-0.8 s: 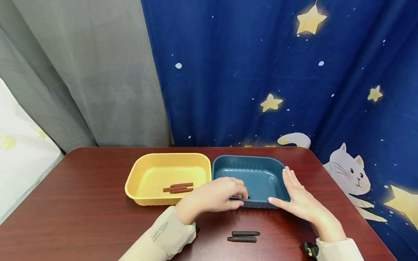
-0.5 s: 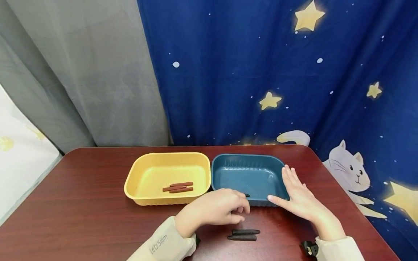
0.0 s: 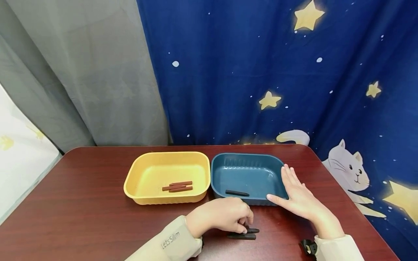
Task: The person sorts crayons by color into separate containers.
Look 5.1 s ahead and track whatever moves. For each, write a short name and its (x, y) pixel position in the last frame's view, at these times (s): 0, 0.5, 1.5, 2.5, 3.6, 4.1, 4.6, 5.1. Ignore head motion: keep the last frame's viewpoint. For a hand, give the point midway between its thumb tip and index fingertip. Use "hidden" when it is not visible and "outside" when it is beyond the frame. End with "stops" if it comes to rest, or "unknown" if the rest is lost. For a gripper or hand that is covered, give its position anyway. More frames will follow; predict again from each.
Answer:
black crayon: (247, 231) (247, 232) (249, 230) (248, 192) (243, 191) stops
left hand: (244, 231) (240, 235) (241, 231) (241, 194) (237, 190) (241, 184) (252, 201) (251, 224)

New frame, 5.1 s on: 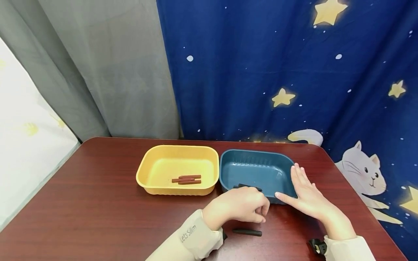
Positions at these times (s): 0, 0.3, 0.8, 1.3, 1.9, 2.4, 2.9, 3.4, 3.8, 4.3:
black crayon: (248, 232) (248, 232) (248, 232) (248, 231) (254, 230) (260, 210) (258, 185) (255, 180) (253, 182) (250, 184)
left hand: (259, 221) (251, 230) (243, 232) (241, 233) (246, 232) (252, 212) (251, 188) (250, 183) (248, 184) (246, 183)

